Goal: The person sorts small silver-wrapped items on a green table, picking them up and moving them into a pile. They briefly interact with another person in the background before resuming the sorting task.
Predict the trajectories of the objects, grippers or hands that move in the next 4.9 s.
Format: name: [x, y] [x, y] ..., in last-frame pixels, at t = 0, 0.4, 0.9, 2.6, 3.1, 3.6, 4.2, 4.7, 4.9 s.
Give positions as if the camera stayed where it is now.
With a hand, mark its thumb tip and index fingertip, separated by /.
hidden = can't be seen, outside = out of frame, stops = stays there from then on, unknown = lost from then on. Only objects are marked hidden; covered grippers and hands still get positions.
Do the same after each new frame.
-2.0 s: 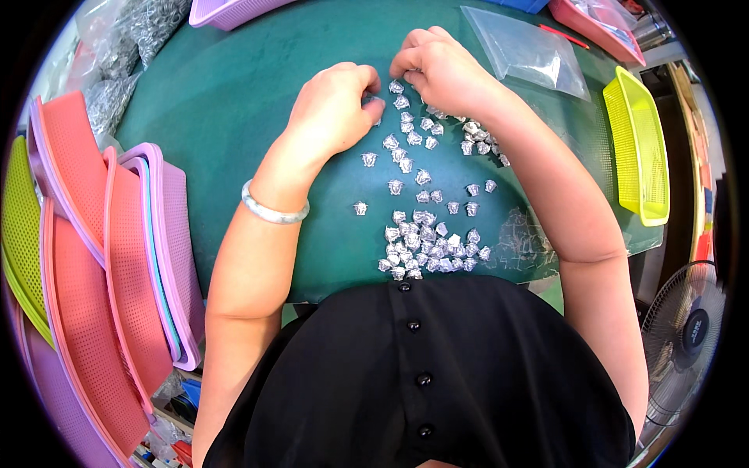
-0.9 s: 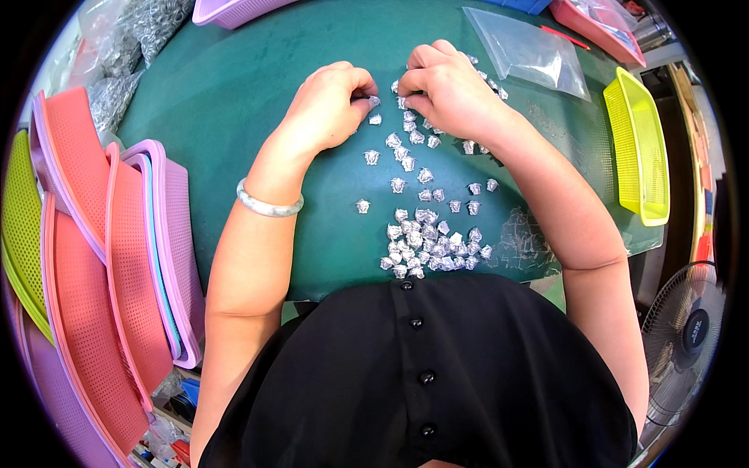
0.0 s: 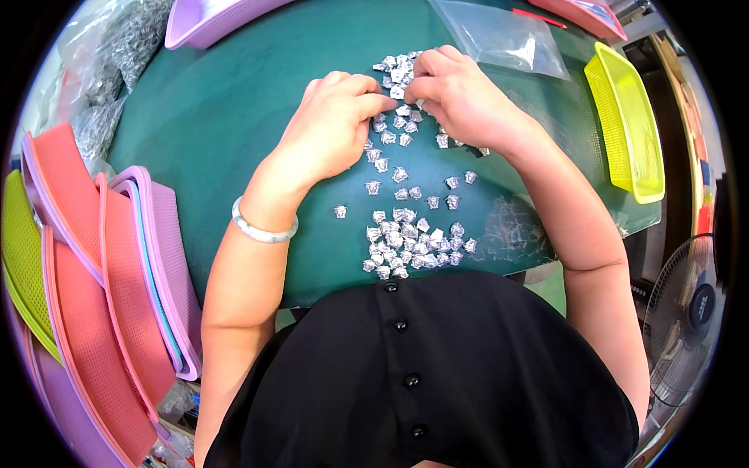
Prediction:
left hand: [357, 115]/[387, 101] [365, 122]/[389, 116] [394, 117]/[390, 106] [428, 150]/[418, 144] [433, 153]/[432, 147] [419, 159]/[426, 141] [419, 141]/[416, 135] [450, 147]/[448, 140] [458, 146]/[450, 136]
right hand: [425, 106]/[414, 100] [424, 127]/[419, 115] [423, 125]/[421, 114] [460, 151]/[459, 147] [466, 142]/[462, 142] [466, 147]/[468, 147] [504, 143]/[497, 136] [480, 148]/[486, 144] [485, 142]/[487, 137]

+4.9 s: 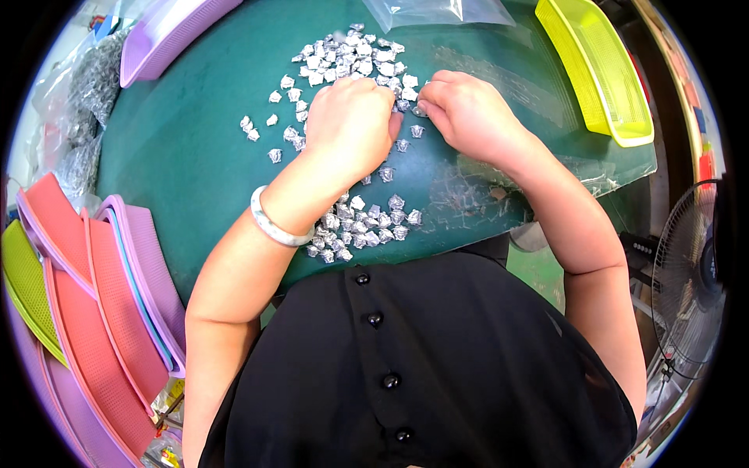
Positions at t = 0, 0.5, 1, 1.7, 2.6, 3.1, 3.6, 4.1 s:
small silver flower-shaped piece: [419, 110] [432, 111] [443, 133] stops
small silver flower-shaped piece: hidden hidden hidden hidden hidden [411, 83] [411, 95] [411, 107]
left hand: [393, 117]/[383, 109] [387, 109]/[388, 120] [419, 169]/[418, 163] [392, 121]/[395, 110] [429, 110]/[430, 98] [381, 120]/[379, 106] [390, 130]/[381, 119] [382, 117]/[374, 115]
right hand: [423, 107]/[426, 101] [435, 102]/[435, 102] [452, 145]/[461, 140] [436, 100]/[433, 92] [459, 94]/[450, 90] [433, 107]/[432, 101] [416, 112]/[410, 101] [412, 100]/[415, 96]

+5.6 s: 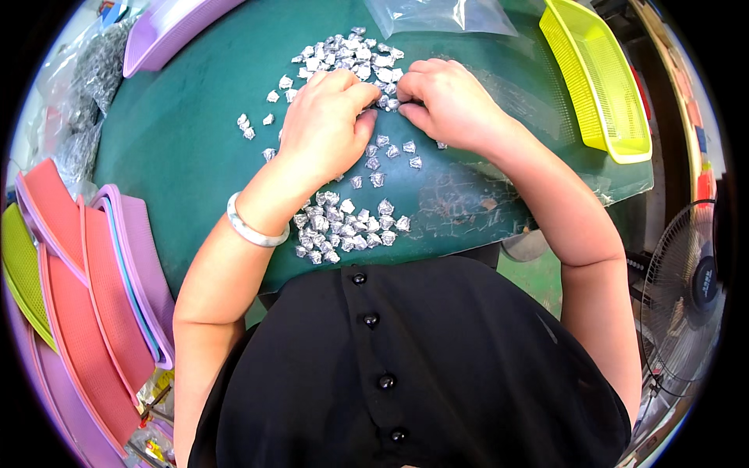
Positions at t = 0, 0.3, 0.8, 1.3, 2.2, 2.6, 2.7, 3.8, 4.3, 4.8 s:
small clump of silver pieces: hidden hidden [332, 134] [302, 136] hidden hidden hidden [190, 180] stops
left hand: [368, 111]/[374, 96] [364, 111]/[365, 102] [324, 127]/[334, 127] [291, 114]/[321, 114] [198, 166]/[206, 153] [213, 166]/[215, 147] [226, 158]/[228, 138] [317, 96]/[315, 93] [313, 96]/[315, 89] [315, 101]/[335, 90]
right hand: [405, 110]/[409, 100] [403, 109]/[406, 97] [364, 82]/[357, 73] [368, 85]/[363, 76] [356, 75]/[333, 64] [373, 76]/[356, 70] [368, 77]/[354, 71] [371, 83]/[366, 80] [368, 71]/[359, 67] [376, 76]/[369, 73]

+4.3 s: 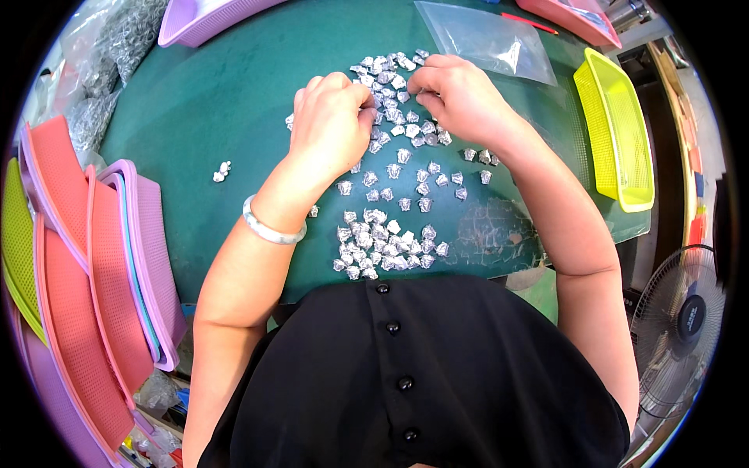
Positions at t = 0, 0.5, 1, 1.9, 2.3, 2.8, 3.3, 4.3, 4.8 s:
left hand: [365, 110]/[368, 103] [369, 115]/[390, 109] [383, 101]/[382, 88] [339, 74]/[335, 76] [309, 99]/[299, 101] [354, 124]/[347, 108] [340, 109]/[328, 101] [379, 141]/[374, 130] [350, 108]/[353, 107]
right hand: [423, 96]/[415, 90] [429, 103]/[423, 98] [407, 89]/[408, 85] [395, 112]/[396, 100] [395, 106]/[403, 93] [382, 99]/[381, 93] [392, 99]/[378, 95] [397, 122]/[395, 115] [410, 114]/[400, 107]

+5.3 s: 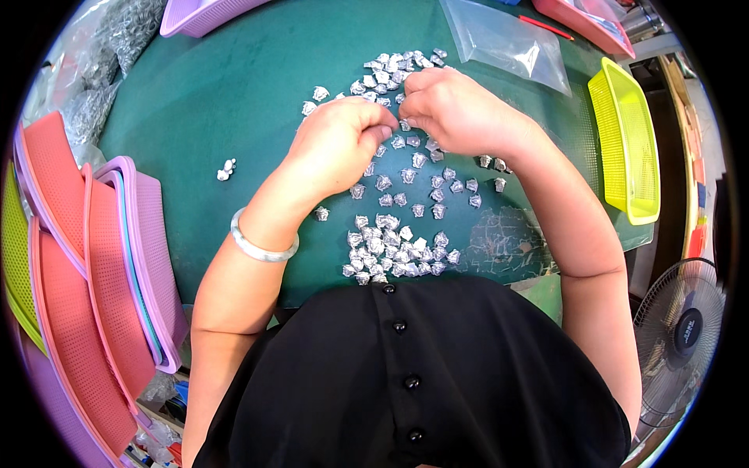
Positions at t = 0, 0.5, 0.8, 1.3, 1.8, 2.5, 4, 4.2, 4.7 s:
small silver flower-shaped piece: [322, 213] [322, 213] [322, 213] [322, 213] [322, 213] [322, 213] [322, 213] [322, 213] [254, 327]
small silver flower-shaped piece: hidden hidden hidden hidden hidden hidden [442, 257] [435, 255] [363, 284]
left hand: [380, 130]/[387, 125] [381, 134]/[377, 126] [359, 115]/[363, 111] [358, 127]/[374, 118] [282, 203]/[292, 190] [329, 224]/[331, 213] [293, 228]/[285, 206] [314, 203]/[304, 180] [261, 233]/[262, 220]
right hand: [415, 119]/[413, 119] [422, 140]/[417, 133] [423, 131]/[416, 132] [445, 148]/[436, 139] [440, 133]/[430, 132] [422, 207]/[412, 197] [455, 258]/[442, 244] [448, 258]/[432, 240] [374, 292]/[353, 272]

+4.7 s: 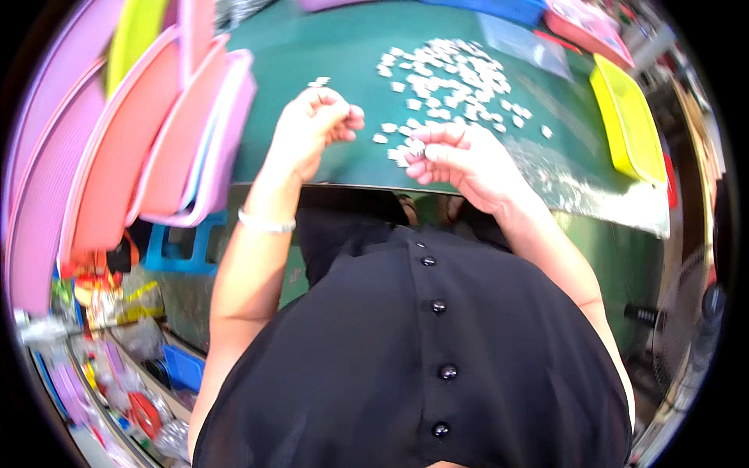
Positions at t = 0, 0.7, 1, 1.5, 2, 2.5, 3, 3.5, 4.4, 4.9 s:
small silver flower-shaped piece: [301, 195] [209, 303] [214, 293] [225, 275] [237, 274] [241, 272] [219, 267] [194, 261] [175, 265] [175, 264]
small silver flower-shaped piece: [417, 149] [225, 278] [228, 273] [240, 258] [253, 252] [253, 252] [225, 259] [209, 266] [186, 268] [186, 266]
left hand: [343, 111]/[346, 107] [196, 301]/[210, 284] [203, 292]/[215, 277] [213, 277]/[226, 263] [223, 276]/[238, 263] [224, 275]/[242, 261] [217, 264]/[228, 243] [184, 276]/[188, 249] [175, 299]/[175, 259] [176, 297]/[173, 258]
right hand: [425, 152]/[410, 142] [226, 274]/[219, 274] [229, 268]/[223, 269] [240, 255]/[235, 256] [253, 248]/[249, 251] [252, 249]/[249, 249] [238, 271]/[232, 269] [237, 254]/[224, 245] [300, 230]/[297, 231] [299, 231]/[296, 233]

